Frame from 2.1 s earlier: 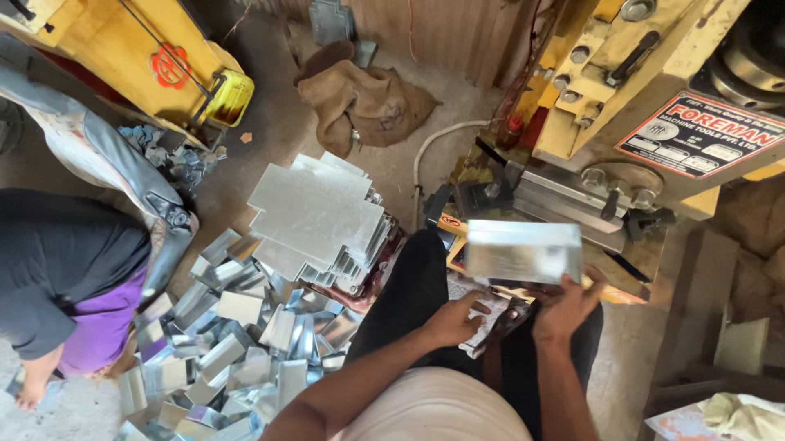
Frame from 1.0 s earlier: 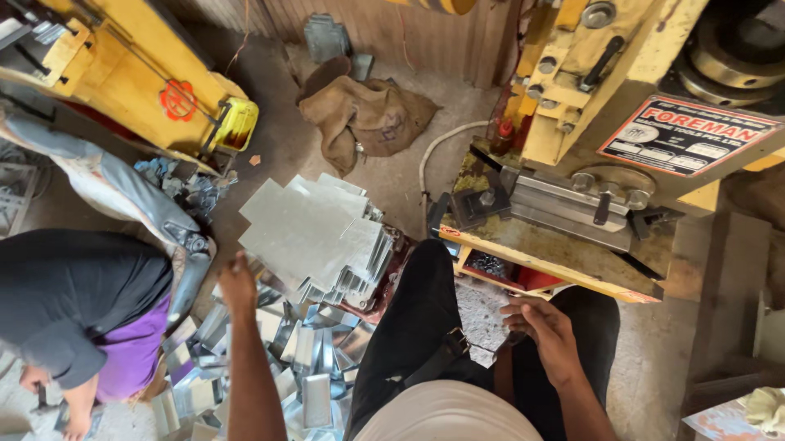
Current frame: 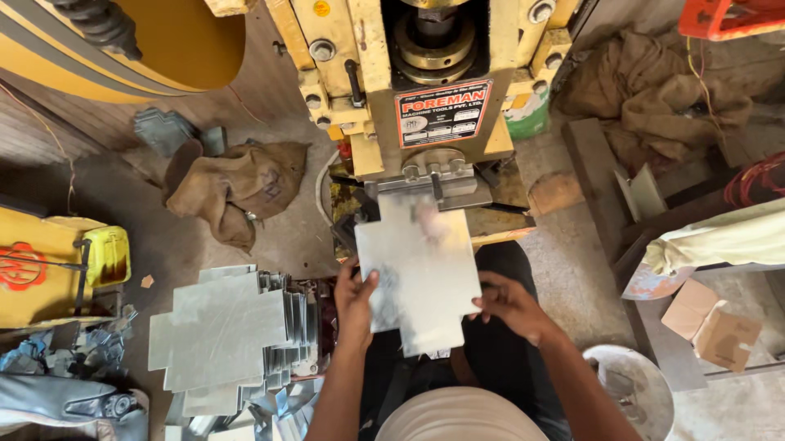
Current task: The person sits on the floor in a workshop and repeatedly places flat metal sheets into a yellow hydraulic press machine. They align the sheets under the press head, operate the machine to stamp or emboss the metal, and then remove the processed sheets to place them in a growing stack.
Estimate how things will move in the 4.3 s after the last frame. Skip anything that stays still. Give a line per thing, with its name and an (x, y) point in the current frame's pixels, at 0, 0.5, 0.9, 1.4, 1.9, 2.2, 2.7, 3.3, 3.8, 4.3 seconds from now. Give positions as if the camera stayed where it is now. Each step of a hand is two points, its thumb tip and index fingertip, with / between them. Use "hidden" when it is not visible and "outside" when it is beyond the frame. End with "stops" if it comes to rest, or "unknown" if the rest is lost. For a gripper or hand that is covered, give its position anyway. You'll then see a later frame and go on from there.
notched metal sheet: (417, 272) (438, 240) (441, 235) (446, 215) (456, 227) (444, 232) (435, 239) (437, 225) (441, 214) (432, 218)
left hand: (378, 275)/(365, 255) (399, 267)/(400, 258) (388, 252)/(405, 256) (369, 253)/(399, 249) (396, 275)/(438, 257) (416, 258)/(418, 252) (399, 273)/(389, 251) (384, 246)/(394, 235) (371, 249)/(406, 235) (401, 254)/(402, 250)
right hand: (473, 301)/(465, 279) (493, 259)/(495, 234) (512, 237)/(497, 229) (534, 221)/(503, 215) (474, 295)/(461, 282) (509, 264)/(501, 256) (493, 272)/(494, 251) (509, 229)/(492, 227) (495, 204)/(479, 203) (457, 253)/(448, 254)

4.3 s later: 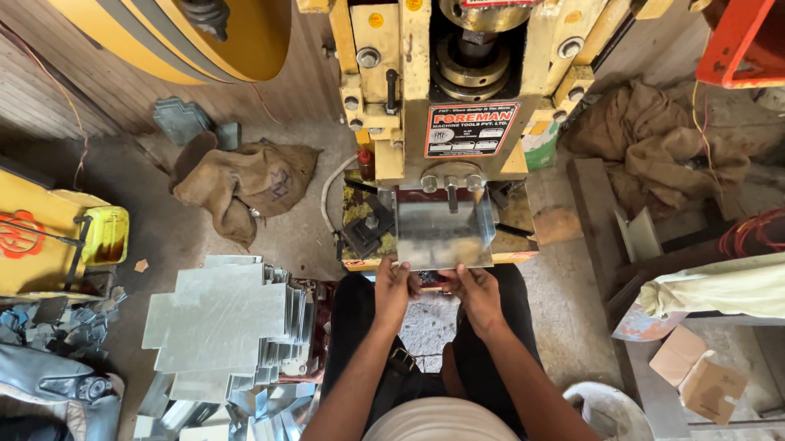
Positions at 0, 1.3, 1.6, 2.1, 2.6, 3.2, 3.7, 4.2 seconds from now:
notched metal sheet: (443, 229) (453, 239) (447, 274) (445, 215) (444, 209) (447, 214) (427, 258) outside
left hand: (407, 261)/(409, 258) (446, 254)/(445, 275) (396, 247)/(415, 254) (412, 247)/(395, 220) (411, 240)/(392, 218) (421, 248)/(390, 211) (411, 322)/(403, 306) (307, 290)/(306, 285)
right hand: (462, 266)/(453, 266) (527, 243)/(496, 238) (485, 252)/(479, 225) (472, 242)/(491, 211) (472, 237)/(489, 214) (474, 234)/(482, 216) (472, 264)/(485, 249) (373, 348)/(360, 339)

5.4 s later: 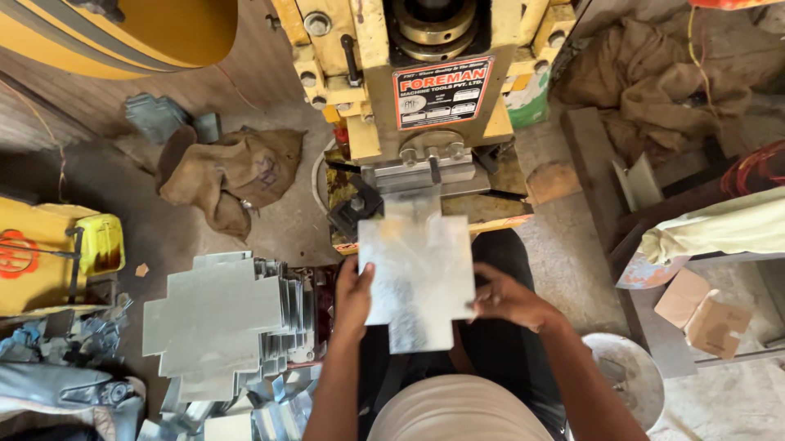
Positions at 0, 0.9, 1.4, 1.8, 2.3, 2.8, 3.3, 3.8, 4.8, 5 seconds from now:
notched metal sheet: (417, 276) (439, 216) (441, 202) (444, 213) (438, 211) (438, 213) (438, 201) (433, 206) (433, 199) (455, 251)
left hand: (371, 266)/(372, 257) (386, 240)/(400, 243) (372, 232)/(410, 231) (419, 242)/(408, 227) (396, 251)/(401, 247) (376, 241)/(397, 242) (374, 235)/(399, 225) (401, 240)/(400, 229) (432, 222)/(438, 239) (409, 251)/(421, 265)
right hand: (471, 311)/(461, 274) (501, 211)/(486, 213) (496, 195)/(484, 192) (474, 302)/(455, 304) (489, 245)/(496, 215) (516, 219)/(490, 213) (486, 194)/(477, 189) (455, 236)/(445, 243) (503, 224)/(471, 232) (524, 216)/(483, 214)

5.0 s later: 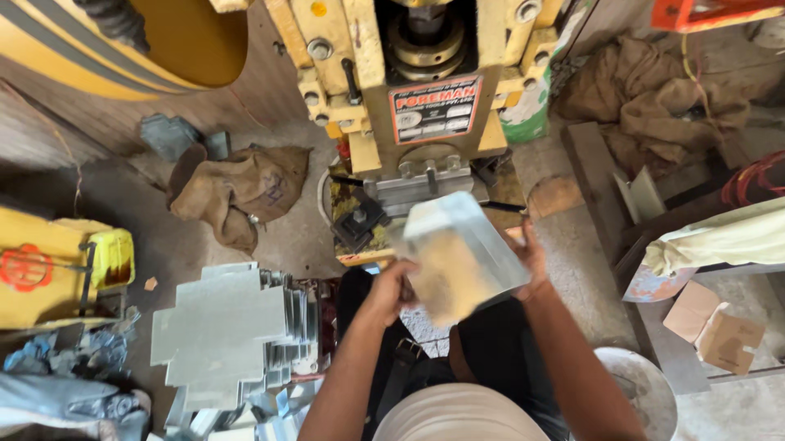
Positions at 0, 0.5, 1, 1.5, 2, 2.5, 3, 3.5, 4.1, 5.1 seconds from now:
notched metal sheet: (456, 257) (439, 206) (433, 197) (440, 203) (443, 216) (325, 294) hidden hidden hidden hidden
notched metal sheet: (221, 331) (221, 331) (221, 331) (221, 331) (221, 331) (221, 331) (223, 312) (233, 314) (236, 318) (220, 339)
left hand: (412, 258)/(424, 272) (415, 250)/(393, 222) (400, 232)/(386, 210) (406, 227)/(378, 207) (418, 267)/(398, 242) (421, 290)/(422, 281) (245, 286)/(211, 283) (189, 358)/(185, 375) (190, 352)/(178, 371) (238, 285)/(195, 281)
right hand: (525, 224)/(485, 221) (466, 237)/(486, 201) (467, 223)/(482, 189) (468, 218)/(494, 184) (492, 217)/(492, 213) (377, 312)/(384, 268) (382, 322)/(370, 317) (421, 292)/(413, 294) (424, 289)/(416, 291) (397, 299)/(389, 303)

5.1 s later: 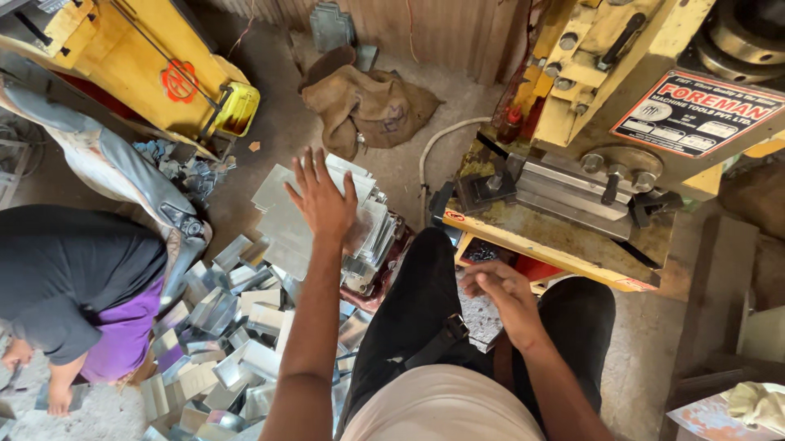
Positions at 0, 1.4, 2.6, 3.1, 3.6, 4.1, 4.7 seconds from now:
notched metal sheet: (312, 211) (561, 260) (599, 223) (585, 243) (558, 247) (569, 242) (573, 236)
left hand: (344, 175)/(312, 150) (512, 239)/(512, 231) (500, 209)/(519, 227) (526, 276)/(544, 260) (504, 245)/(503, 246) (503, 245)/(502, 253) (492, 220)/(505, 237)
right hand: (482, 275)/(469, 274) (589, 313)/(583, 299) (690, 271)/(637, 251) (559, 336)/(540, 319) (604, 303)/(621, 283) (608, 291)/(620, 272) (649, 280)/(612, 272)

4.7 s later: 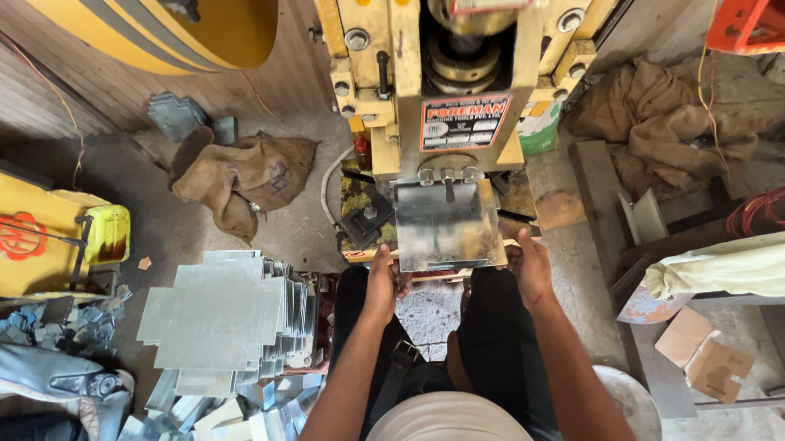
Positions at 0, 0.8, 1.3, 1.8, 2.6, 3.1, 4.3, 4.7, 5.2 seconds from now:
notched metal sheet: (448, 225) (450, 215) (444, 212) (445, 197) (441, 200) (444, 198) (393, 271) outside hidden
notched metal sheet: (212, 315) (212, 315) (212, 315) (212, 315) (212, 315) (212, 315) (212, 315) (212, 315) (190, 320)
left hand: (382, 245)/(402, 252) (414, 252)/(416, 244) (412, 262)/(416, 257) (450, 207)/(455, 228) (417, 246)/(393, 218) (409, 230)/(395, 208) (416, 325)/(420, 312) (266, 290)/(241, 283) (152, 349)/(134, 364)
right hand: (523, 227)/(499, 233) (468, 257)/(462, 253) (461, 249)/(455, 254) (492, 240)/(467, 250) (463, 240)/(492, 202) (476, 225)/(493, 199) (443, 270)/(446, 251) (389, 319)/(375, 315) (440, 295)/(428, 295)

